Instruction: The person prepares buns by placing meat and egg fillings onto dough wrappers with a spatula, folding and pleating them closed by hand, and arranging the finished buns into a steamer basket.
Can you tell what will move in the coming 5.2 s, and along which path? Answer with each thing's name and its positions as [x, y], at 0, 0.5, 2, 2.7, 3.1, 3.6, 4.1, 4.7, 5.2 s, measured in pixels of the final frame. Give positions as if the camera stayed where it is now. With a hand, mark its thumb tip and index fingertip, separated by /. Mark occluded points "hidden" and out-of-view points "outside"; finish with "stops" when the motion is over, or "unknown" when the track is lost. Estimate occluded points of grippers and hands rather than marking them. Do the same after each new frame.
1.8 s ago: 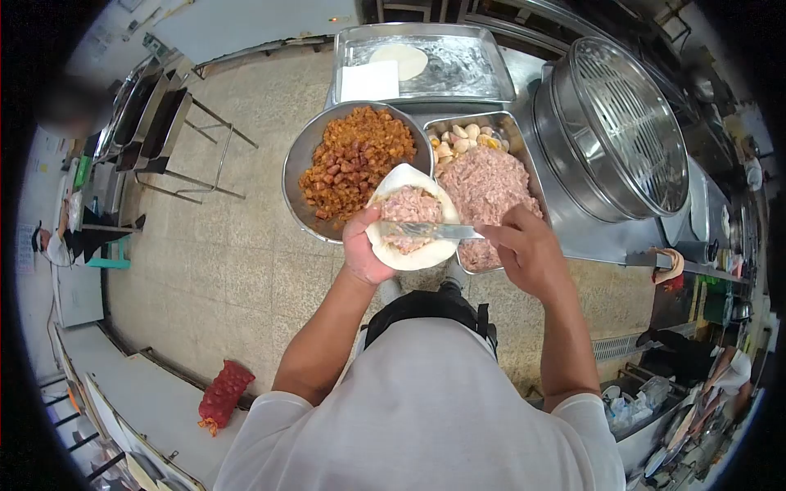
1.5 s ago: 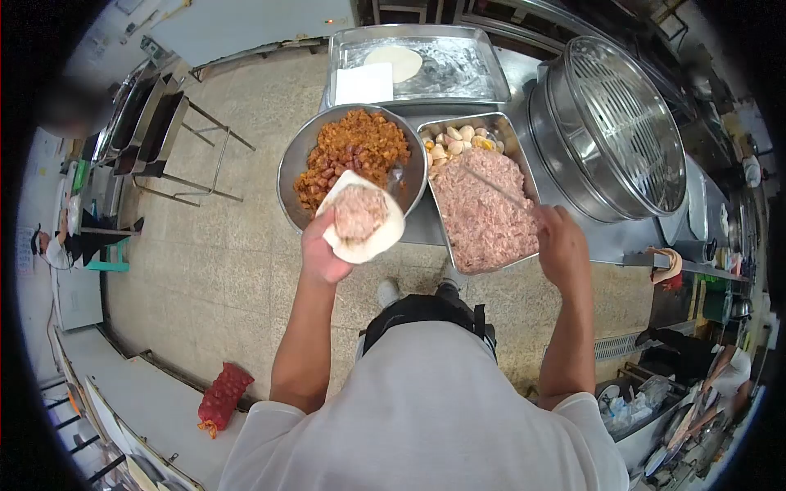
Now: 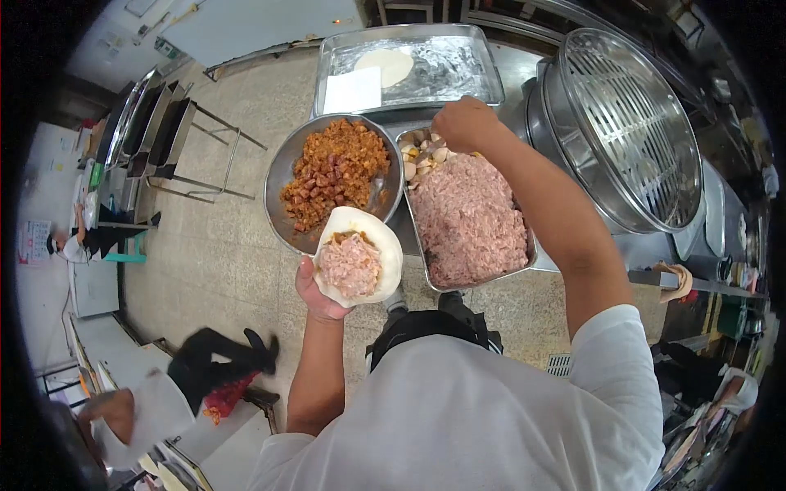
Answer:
white dough bun with meat filling: [356, 258] [359, 260] [404, 211] [419, 226] [401, 216] [371, 232] [362, 271] [358, 262] [433, 266]
flat metal spatula: [431, 142] [429, 146] [453, 234] [460, 234] [461, 220] [437, 226] [399, 277] [412, 263] [545, 273]
boiled egg piece: hidden [410, 172] [410, 196] [421, 219] [402, 216] [369, 223] [357, 265] [355, 262] [424, 266]
left hand: [297, 261]/[346, 228] [302, 265]/[345, 234] [392, 213]/[408, 187] [403, 234]/[423, 202] [368, 211]/[401, 187] [337, 210]/[377, 201] [331, 250]/[373, 241] [323, 251]/[364, 228] [387, 255]/[432, 226]
right hand: [451, 134]/[453, 133] [442, 128]/[442, 127] [502, 251]/[498, 244] [508, 266]/[495, 246] [507, 258]/[497, 236] [491, 258]/[480, 236] [458, 277]/[432, 267] [463, 300]/[451, 284] [503, 265]/[497, 248]

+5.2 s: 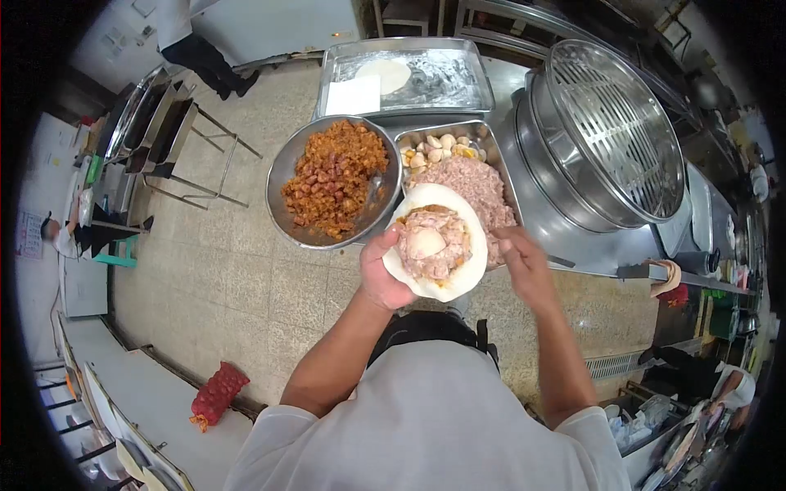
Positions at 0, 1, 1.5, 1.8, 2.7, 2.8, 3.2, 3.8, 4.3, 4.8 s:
white dough bun with meat filling: [435, 242] [451, 245] [437, 255] [433, 247] [380, 241] [377, 244] [377, 265] [381, 271] [393, 272] [394, 276]
boiled egg piece: [426, 242] [446, 247] [432, 261] [433, 256] [390, 244] [387, 246] [389, 271] [392, 278] [403, 281] [406, 283]
left hand: [393, 229]/[433, 207] [433, 239]/[440, 212] [433, 236]/[440, 223] [424, 233]/[437, 220] [326, 212]/[381, 196] [322, 218]/[378, 201] [299, 236]/[361, 213] [307, 237]/[375, 217] [320, 230]/[394, 216] [315, 232]/[399, 222]
right hand: [499, 245]/[493, 233] [503, 224]/[456, 216] [478, 226]/[443, 219] [473, 218]/[435, 214] [436, 263]/[432, 257] [428, 263]/[427, 262] [429, 276]/[435, 282] [434, 268]/[439, 266] [439, 260]/[441, 254] [442, 261]/[445, 257]

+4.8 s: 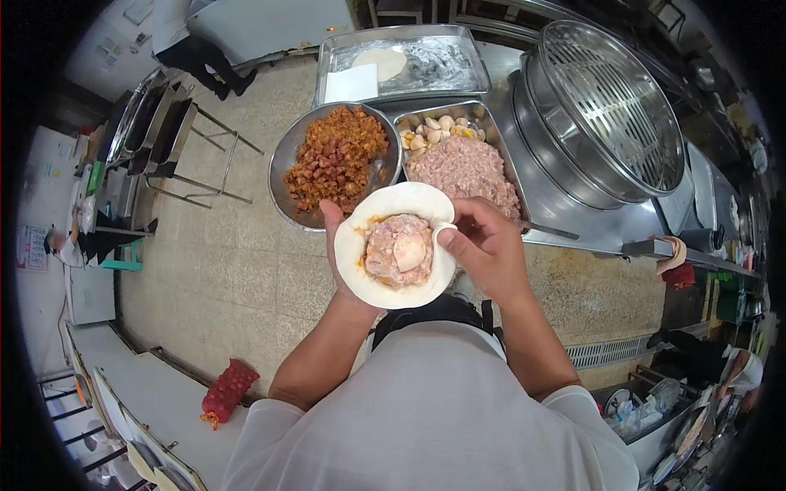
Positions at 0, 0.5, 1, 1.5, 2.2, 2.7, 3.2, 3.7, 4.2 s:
white dough bun with meat filling: [397, 245] [400, 250] [404, 244] [409, 240] [409, 244] [412, 237] [411, 229] [414, 228] [415, 235]
boiled egg piece: [409, 252] [414, 250] [420, 244] [423, 243] [422, 251] [423, 244] [420, 236] [421, 230] hidden
left hand: [317, 206]/[399, 191] [317, 201]/[410, 196] [316, 197]/[414, 197] [325, 199]/[414, 197] [340, 215]/[424, 205] [368, 228]/[421, 204] [402, 223]/[420, 204] [414, 233]/[421, 202] [418, 237]/[425, 208]

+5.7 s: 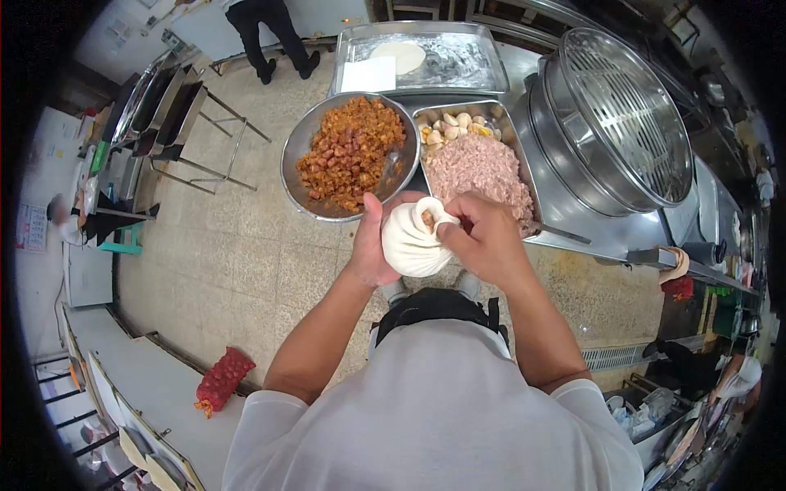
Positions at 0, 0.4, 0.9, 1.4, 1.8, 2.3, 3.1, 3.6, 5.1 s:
white dough bun with meat filling: [418, 237] [424, 240] [427, 241] [431, 237] [424, 234] [426, 232] [420, 231] [398, 240] [399, 243]
left hand: [357, 195]/[428, 202] [356, 208]/[430, 198] [353, 208]/[436, 210] [355, 199]/[439, 211] [364, 189]/[446, 205] [365, 178]/[441, 197] [366, 191]/[441, 199] [348, 197]/[423, 203] [349, 200]/[426, 199]
right hand: [444, 229]/[451, 224] [460, 226]/[463, 219] [460, 237]/[465, 234] [467, 233]/[471, 230] [460, 238]/[466, 226] [463, 244]/[471, 237] [447, 247]/[453, 232] [416, 248]/[417, 238] [414, 264]/[412, 250]

